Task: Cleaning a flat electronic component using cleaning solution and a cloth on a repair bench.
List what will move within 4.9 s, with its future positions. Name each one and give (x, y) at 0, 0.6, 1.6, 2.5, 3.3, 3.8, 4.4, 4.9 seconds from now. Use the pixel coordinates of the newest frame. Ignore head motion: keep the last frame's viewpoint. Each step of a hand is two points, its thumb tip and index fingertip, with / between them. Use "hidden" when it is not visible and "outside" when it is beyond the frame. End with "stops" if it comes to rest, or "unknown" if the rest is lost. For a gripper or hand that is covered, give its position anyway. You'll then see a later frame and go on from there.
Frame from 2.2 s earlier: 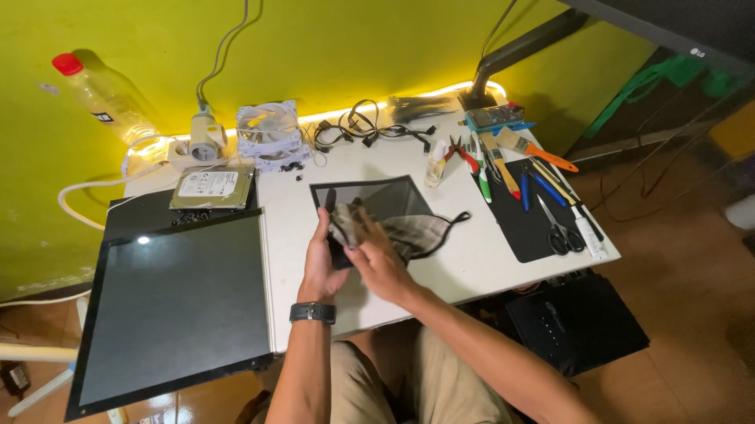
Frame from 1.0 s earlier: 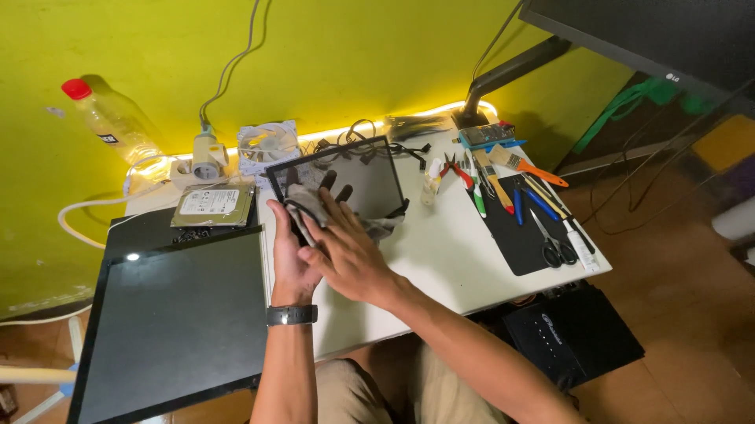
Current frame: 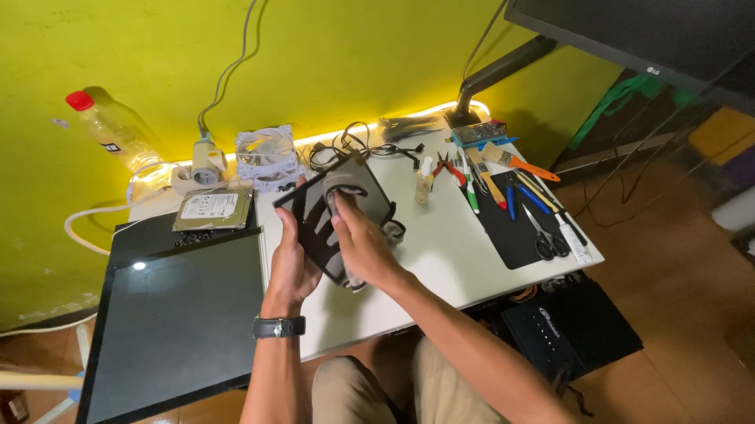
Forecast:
black-framed mesh dust filter: (330, 212) (353, 177) (328, 165) (295, 176) (368, 152) (368, 159) (312, 172) (330, 182)
gray microfiber cloth: (360, 224) (341, 189) (359, 237) (410, 218) (393, 217) (375, 211) (378, 240) (455, 192)
left hand: (270, 188)/(321, 186) (275, 178)/(315, 162) (253, 169)/(284, 136) (234, 185)/(262, 156) (340, 206)/(378, 154) (357, 190)/(343, 158) (298, 174)/(281, 149) (292, 182)/(272, 155)
right hand: (337, 219)/(331, 191) (313, 197)/(302, 166) (379, 203)/(372, 200) (432, 178)/(431, 159) (359, 177)/(380, 135) (363, 202)/(366, 178) (378, 225)/(381, 215) (474, 188)/(467, 162)

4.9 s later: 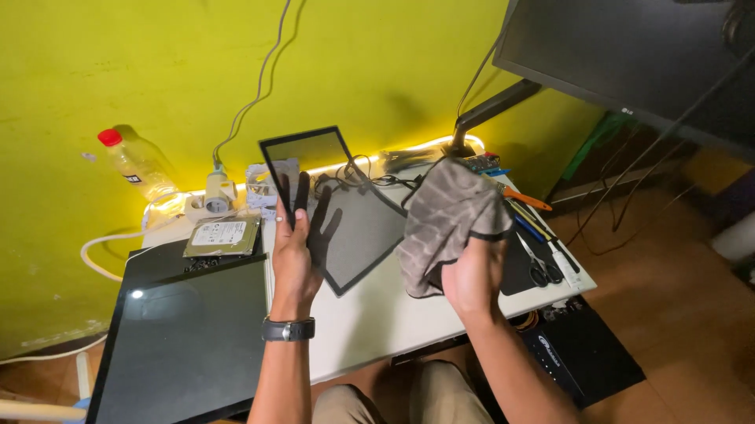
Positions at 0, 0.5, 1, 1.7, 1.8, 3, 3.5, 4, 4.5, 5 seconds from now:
black-framed mesh dust filter: (334, 212) (339, 206) (344, 206) (335, 162) (334, 159) (271, 179) (347, 205) (354, 217) (353, 208) (328, 178)
gray microfiber cloth: (448, 221) (442, 171) (429, 160) (342, 192) (337, 190) (403, 281) (350, 205) (374, 211) (379, 212) (358, 248)
left hand: (300, 212)/(282, 187) (306, 203)/(290, 181) (316, 202)/(304, 179) (282, 168)/(325, 147) (280, 166)/(315, 143) (245, 190)/(225, 163) (322, 195)/(323, 155) (337, 198)/(342, 162) (325, 199)/(327, 160) (298, 188)/(289, 157)
right hand: (465, 218)/(459, 194) (483, 160)/(487, 161) (440, 130)/(456, 133) (311, 214)/(307, 188) (308, 217)/(300, 193) (444, 239)/(418, 226) (348, 191)/(345, 153) (381, 187)/(366, 144) (381, 185)/(368, 140) (353, 240)/(326, 223)

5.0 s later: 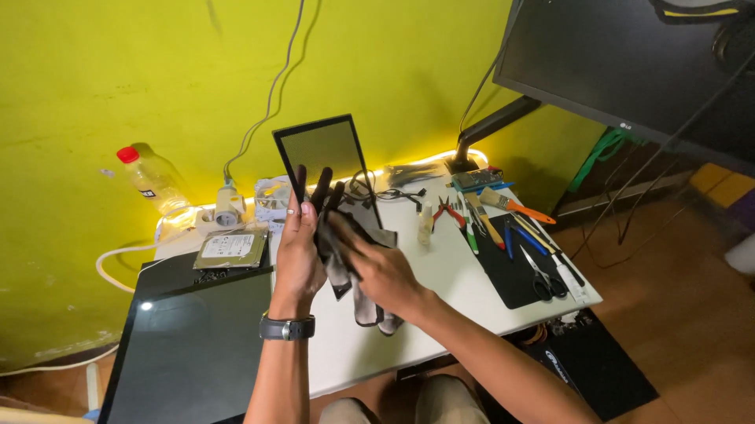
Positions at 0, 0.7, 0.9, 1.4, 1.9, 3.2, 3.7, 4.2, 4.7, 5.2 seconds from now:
black-framed mesh dust filter: (330, 194) (352, 214) (328, 209) (321, 214) (307, 196) (374, 238) (370, 237) (380, 229) (386, 225) (377, 228)
gray microfiber cloth: (360, 261) (360, 254) (374, 247) (415, 273) (389, 253) (354, 262) (348, 288) (354, 289) (370, 280) (366, 262)
left hand: (301, 204)/(293, 174) (304, 204)/(316, 191) (295, 207)/(295, 192) (272, 219)/(267, 207) (322, 215)/(301, 184) (329, 223)/(336, 212) (294, 200)/(342, 200) (323, 221)/(336, 208) (328, 221)/(337, 204) (343, 209)/(361, 199)
right hand: (354, 253)/(328, 237) (366, 264)/(329, 240) (387, 243)/(361, 214) (421, 267)/(412, 263) (393, 214)/(383, 223) (361, 239)/(351, 239) (361, 266)/(323, 229) (368, 255)/(330, 223) (370, 237)/(354, 217) (378, 230)/(352, 197)

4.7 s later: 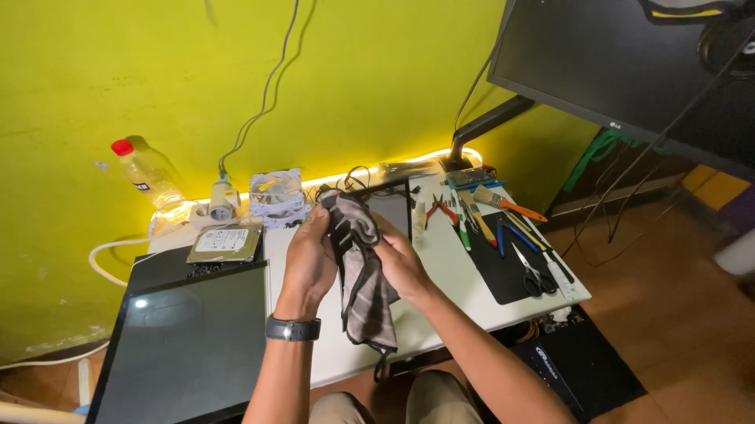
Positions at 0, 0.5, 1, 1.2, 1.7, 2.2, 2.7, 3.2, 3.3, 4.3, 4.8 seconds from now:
black-framed mesh dust filter: (380, 218) (371, 220) (360, 236) (360, 236) (342, 216) (316, 219) (343, 221) (353, 220) (345, 192) (345, 203) (327, 191)
gray microfiber cloth: (362, 271) (358, 252) (382, 241) (373, 237) (405, 225) (454, 211) (368, 211) (390, 204) (345, 233) (340, 227) (363, 210)
left hand: (322, 213)/(332, 196) (337, 201)/(355, 191) (351, 188)/(353, 192) (349, 185)/(353, 192) (272, 186)/(297, 163) (254, 197)/(275, 171) (304, 189)/(352, 186) (301, 184)/(359, 183) (294, 184)/(360, 195) (276, 170)/(330, 175) (280, 193)/(345, 180)
right hand: (363, 229)/(348, 208) (371, 222)/(345, 188) (393, 215)/(372, 178) (389, 223)/(371, 181) (427, 216)/(409, 179) (466, 197)/(471, 171) (365, 215)/(362, 181) (381, 214)/(378, 192) (353, 251)/(342, 222) (357, 235)/(326, 220) (371, 224)/(351, 200)

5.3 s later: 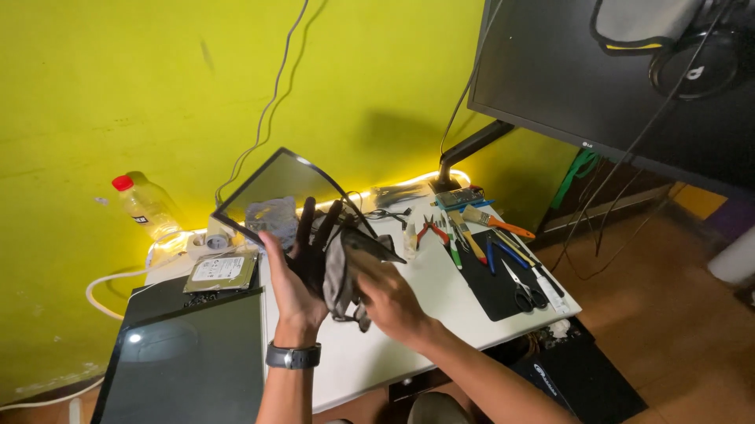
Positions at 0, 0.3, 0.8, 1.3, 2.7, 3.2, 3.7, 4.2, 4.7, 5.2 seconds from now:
black-framed mesh dust filter: (295, 218) (297, 210) (297, 216) (287, 211) (320, 238) (308, 228) (357, 218) (338, 254) (315, 251) (348, 255)
gray microfiber cloth: (348, 271) (348, 253) (346, 253) (343, 252) (367, 239) (359, 266) (365, 290) (394, 271) (475, 217) (352, 200)
left hand: (262, 230)/(317, 208) (274, 219)/(315, 208) (274, 212)/(327, 201) (248, 230)/(302, 195) (316, 242)/(334, 241) (315, 228)/(321, 206) (311, 227)/(336, 210) (311, 235)/(329, 218) (249, 230)/(288, 197) (302, 216)/(349, 210)
right hand: (354, 274)/(339, 268) (349, 281)/(337, 262) (335, 289)/(320, 267) (335, 301)/(325, 274) (371, 227)/(359, 212) (347, 247)/(338, 233) (366, 261)/(358, 247) (374, 245)/(377, 236) (448, 198)/(490, 190) (337, 215)/(321, 183)

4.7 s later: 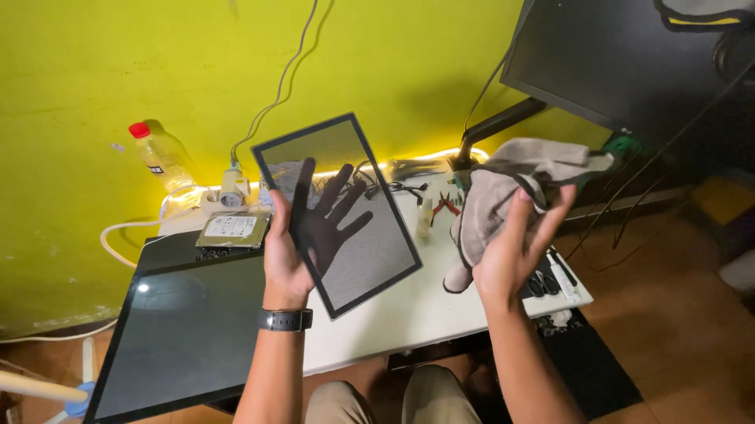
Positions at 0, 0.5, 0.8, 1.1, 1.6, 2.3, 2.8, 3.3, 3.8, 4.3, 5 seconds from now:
black-framed mesh dust filter: (336, 214) (367, 223) (334, 189) (352, 187) (318, 181) (348, 204) (333, 190) (307, 180) (317, 186) (305, 189) (315, 252)
gray microfiber cloth: (507, 194) (378, 166) (344, 235) (358, 215) (342, 235) (366, 221) (357, 232) (341, 243) (362, 237) (361, 234) (378, 241)
left hand: (271, 186)/(312, 156) (323, 179)/(371, 176) (277, 177)/(345, 162) (317, 193)/(363, 185) (281, 182)/(338, 172) (315, 175)/(368, 182) (297, 176)/(345, 168) (276, 191)/(330, 171) (284, 199)/(331, 175) (264, 198)/(295, 164) (296, 238)/(297, 237)
right hand: (483, 171)/(526, 168) (361, 181)/(347, 144) (327, 255)/(308, 229) (351, 208)/(340, 182) (342, 243)/(335, 234) (363, 221)/(361, 201) (355, 235)/(349, 215) (351, 271)/(329, 257) (368, 241)/(354, 233) (367, 268)/(349, 250) (391, 222)/(400, 206)

